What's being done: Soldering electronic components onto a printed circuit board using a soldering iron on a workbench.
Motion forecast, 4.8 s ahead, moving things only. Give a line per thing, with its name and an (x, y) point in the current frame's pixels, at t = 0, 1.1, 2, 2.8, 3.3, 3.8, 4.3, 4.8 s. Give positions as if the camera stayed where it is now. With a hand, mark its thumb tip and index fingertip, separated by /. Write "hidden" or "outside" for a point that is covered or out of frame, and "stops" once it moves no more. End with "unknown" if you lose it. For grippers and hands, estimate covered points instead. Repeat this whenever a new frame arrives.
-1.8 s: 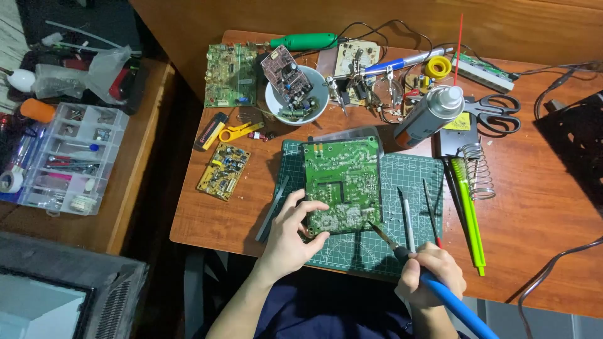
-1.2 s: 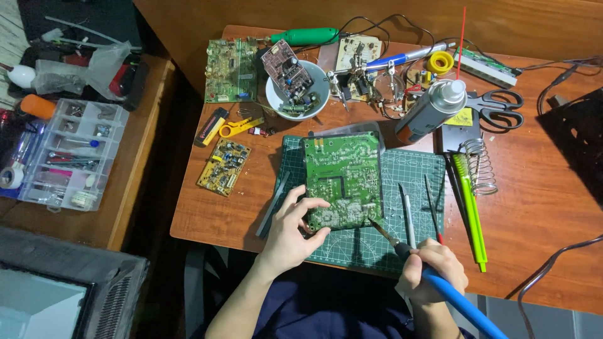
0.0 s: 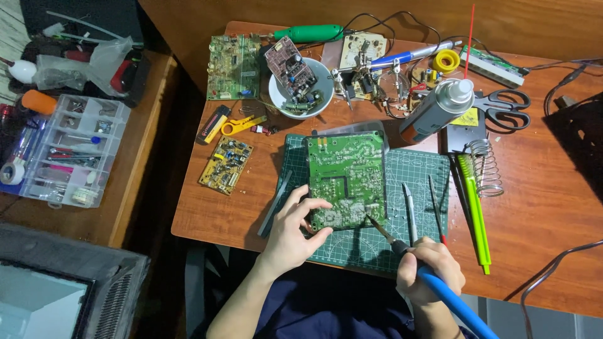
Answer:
right hand: (411, 253)/(411, 253) (415, 257)/(418, 256) (414, 249)/(415, 249) (421, 254)/(424, 254) (417, 251)/(419, 251) stops

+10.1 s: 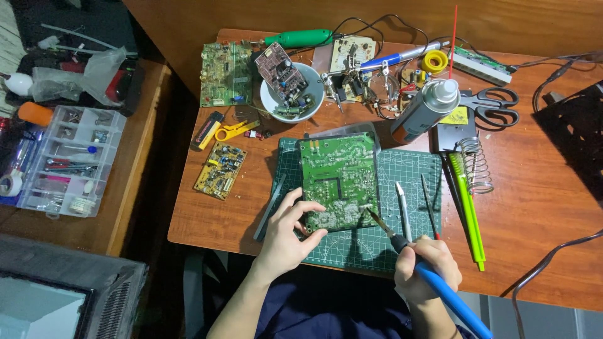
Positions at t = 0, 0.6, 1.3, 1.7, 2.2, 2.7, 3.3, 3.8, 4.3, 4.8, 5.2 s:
right hand: (408, 249)/(413, 247) (410, 249)/(413, 248) (407, 249)/(411, 246) (408, 247)/(410, 246) (408, 247)/(410, 245) (410, 248)/(413, 247) (409, 249)/(412, 247) (407, 247)/(411, 246) (418, 256)/(420, 255) (412, 249)/(415, 248) (412, 252)/(413, 253)

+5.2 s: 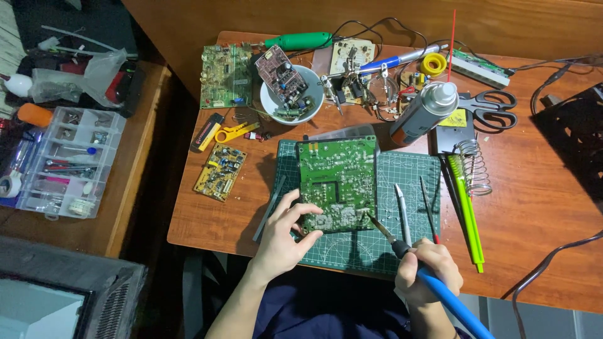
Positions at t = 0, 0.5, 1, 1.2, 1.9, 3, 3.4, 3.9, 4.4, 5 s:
blue-handled soldering iron with black collar: (431, 281) (427, 281) (429, 281) (429, 279) (430, 280) (424, 269) (425, 268) (425, 269) (436, 274) (437, 272)
right hand: (411, 254)/(412, 255) (408, 255)/(410, 255) (409, 253)/(410, 253) (409, 252)/(410, 250) (410, 253)/(412, 253) (403, 247)/(409, 241) (403, 247)/(410, 241) (404, 247)/(410, 241) (419, 252)/(422, 250) (417, 245)/(421, 243)

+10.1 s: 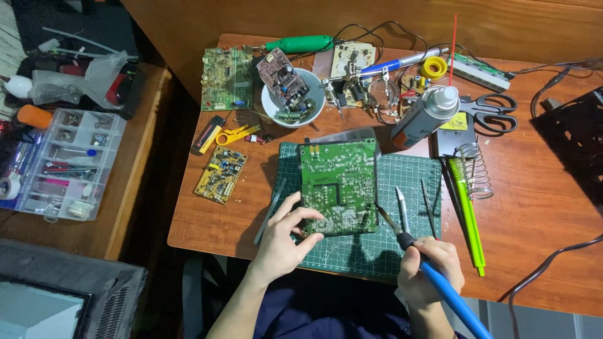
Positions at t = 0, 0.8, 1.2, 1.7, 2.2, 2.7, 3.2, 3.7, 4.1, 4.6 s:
blue-handled soldering iron with black collar: (432, 272) (448, 282) (446, 295) (448, 291) (441, 275) (438, 277) (435, 278) (430, 277) stops
right hand: (413, 249)/(418, 245) (435, 260)/(437, 256) (432, 273)/(432, 273) (437, 271)/(435, 268) (422, 251)/(425, 247) (418, 252)/(421, 248) (414, 254)/(421, 249) (410, 252)/(416, 247) stops

